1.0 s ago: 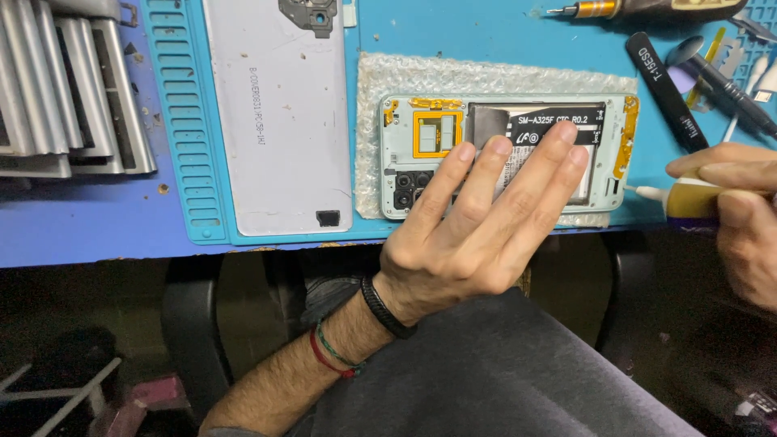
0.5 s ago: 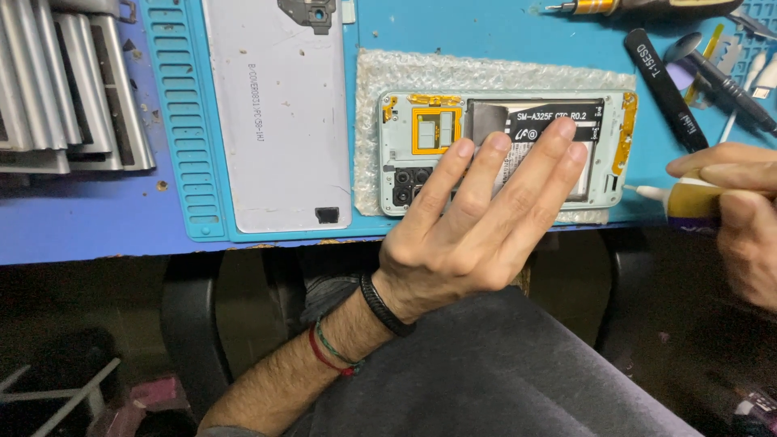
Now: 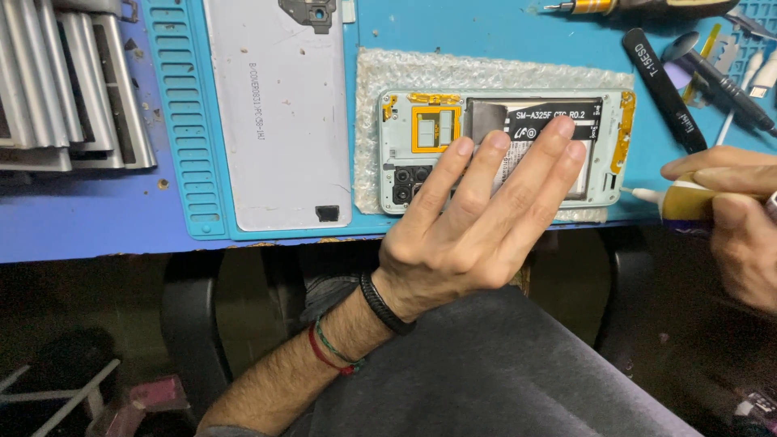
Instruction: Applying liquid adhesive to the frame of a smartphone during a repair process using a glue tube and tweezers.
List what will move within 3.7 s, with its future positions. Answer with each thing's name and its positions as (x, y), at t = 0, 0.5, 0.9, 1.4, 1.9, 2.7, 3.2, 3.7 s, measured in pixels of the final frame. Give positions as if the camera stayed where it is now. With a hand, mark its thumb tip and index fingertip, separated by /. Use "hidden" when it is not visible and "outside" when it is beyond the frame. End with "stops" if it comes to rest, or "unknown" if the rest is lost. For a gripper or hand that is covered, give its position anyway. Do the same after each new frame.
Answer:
gold and purple glue tube: (699, 205) (700, 209) (701, 210) (695, 213) (694, 216) (691, 219) stops
right hand: (723, 198)/(699, 183) (729, 204)/(701, 188) (726, 199)/(705, 189) (722, 207)/(699, 190) (715, 210)/(696, 193) (716, 211)/(692, 195) (717, 221)/(692, 197) (713, 219)/(680, 203)

